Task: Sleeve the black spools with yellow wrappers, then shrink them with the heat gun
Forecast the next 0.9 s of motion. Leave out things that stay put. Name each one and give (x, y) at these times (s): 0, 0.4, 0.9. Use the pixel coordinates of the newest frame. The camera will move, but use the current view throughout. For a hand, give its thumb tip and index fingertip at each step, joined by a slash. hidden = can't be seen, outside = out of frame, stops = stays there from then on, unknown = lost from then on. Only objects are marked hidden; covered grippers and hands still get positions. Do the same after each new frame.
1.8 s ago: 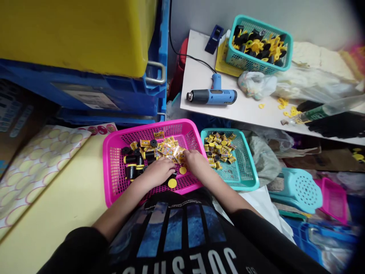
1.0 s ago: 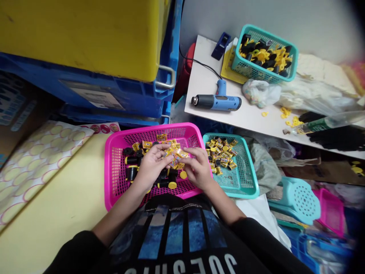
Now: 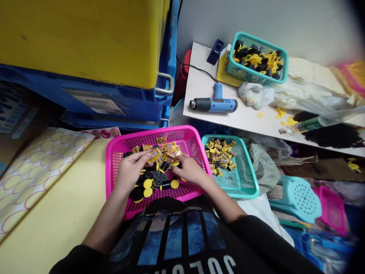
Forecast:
yellow printed wrapper: (155, 155) (161, 161) (169, 162)
black spool with yellow cap: (175, 164) (177, 156) (178, 161)
left hand: (152, 152)/(151, 150) (159, 159)/(160, 156) (166, 161)/(167, 157)
right hand: (175, 168)/(173, 162) (183, 158)/(181, 152) (181, 160)/(179, 156)

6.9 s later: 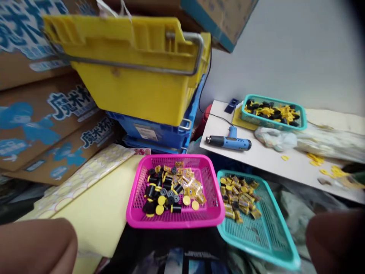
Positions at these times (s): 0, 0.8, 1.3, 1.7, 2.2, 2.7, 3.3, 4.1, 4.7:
yellow printed wrapper: hidden hidden hidden (186, 172) (178, 167) (158, 168) (169, 174) (175, 172) (176, 176)
black spool with yellow cap: (174, 170) (174, 170) (174, 170) (174, 170) hidden hidden (184, 169) (181, 175) (180, 179)

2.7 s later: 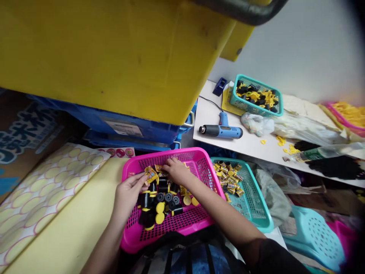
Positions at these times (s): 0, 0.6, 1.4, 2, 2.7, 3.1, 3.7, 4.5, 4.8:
yellow printed wrapper: (151, 176) (169, 184) (179, 183) (180, 187) (187, 188) (201, 190) (193, 191) hidden hidden
black spool with yellow cap: hidden (189, 178) (185, 183) (183, 187) (188, 188) (200, 190) (195, 193) hidden hidden
left hand: (147, 176)/(146, 174) (162, 184)/(166, 181) (187, 187)/(185, 178) (190, 190)/(186, 181) (200, 193)/(197, 183) (208, 196)/(203, 185) (191, 188)/(189, 180) (175, 188)/(177, 190) (176, 178)/(177, 176)
right hand: (168, 172)/(162, 169) (195, 176)/(193, 172) (194, 179)/(184, 177) (191, 182)/(183, 182) (200, 189)/(191, 178) (212, 197)/(196, 177) (200, 201)/(199, 186) (188, 187)/(190, 187) (193, 188)/(188, 187)

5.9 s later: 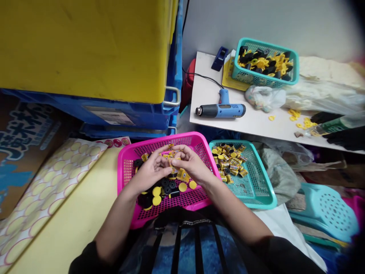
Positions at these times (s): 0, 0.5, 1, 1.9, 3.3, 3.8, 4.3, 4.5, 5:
yellow printed wrapper: (171, 161) (158, 158) (169, 164) (170, 173) hidden hidden hidden hidden hidden
black spool with yellow cap: hidden hidden (185, 160) (177, 172) hidden hidden hidden hidden hidden
yellow printed wrapper: hidden hidden hidden hidden (180, 166) (180, 164) (174, 161) (173, 160) (175, 157)
left hand: (174, 170)/(171, 149) (157, 157)/(154, 156) (166, 164)/(168, 164) (181, 176)/(177, 168) (173, 169)/(174, 172) (176, 162)/(171, 156) (171, 165)/(167, 143) (171, 162)/(166, 145) (181, 162)/(172, 150)
right hand: (171, 163)/(172, 151) (170, 177)/(168, 178) (189, 164)/(189, 155) (184, 165)/(171, 165) (188, 167)/(188, 169) (185, 165)/(182, 167) (177, 166)/(175, 154) (175, 165)/(175, 156) (177, 158)/(180, 151)

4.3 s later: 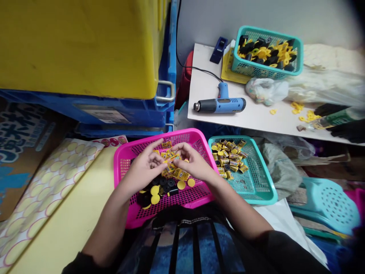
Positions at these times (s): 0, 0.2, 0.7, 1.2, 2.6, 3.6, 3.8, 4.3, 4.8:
yellow printed wrapper: (171, 160) (169, 159) (171, 156) (177, 153) (162, 159) (168, 167) (169, 168) (228, 153) hidden
black spool with yellow cap: hidden hidden hidden hidden (180, 158) (174, 166) (174, 167) (231, 154) hidden
left hand: (167, 164)/(163, 141) (167, 161)/(162, 143) (177, 161)/(169, 148) (176, 157)/(171, 152) (160, 159)/(160, 157) (182, 171)/(176, 161) (183, 170)/(176, 162) (154, 159)/(157, 151) (151, 180)/(159, 177)
right hand: (173, 164)/(171, 153) (171, 163)/(171, 155) (173, 156)/(176, 149) (179, 150)/(179, 146) (183, 165)/(182, 154) (181, 159)/(169, 161) (184, 158)/(170, 160) (220, 159)/(225, 147) (164, 183)/(165, 179)

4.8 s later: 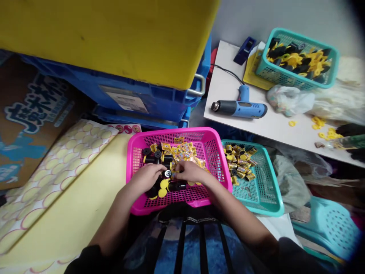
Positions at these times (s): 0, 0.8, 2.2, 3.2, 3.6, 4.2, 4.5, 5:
yellow printed wrapper: hidden (188, 166) (186, 151) (182, 155) (179, 158) (182, 160) (183, 160) (184, 165)
black spool with yellow cap: hidden hidden hidden (200, 160) (202, 153) (196, 158) (194, 159) (191, 165)
left hand: (161, 172)/(168, 171) (176, 191)/(182, 185) (185, 158)/(181, 142) (186, 165)/(181, 146) (180, 157)/(177, 154) (181, 157)/(181, 154) (184, 157)/(183, 154) (194, 171)/(192, 159)
right hand: (173, 178)/(175, 174) (191, 168)/(190, 165) (183, 164)/(185, 162) (185, 162)/(187, 165) (207, 155)/(202, 146) (201, 157)/(199, 151) (198, 157)/(195, 154) (200, 159)/(184, 155)

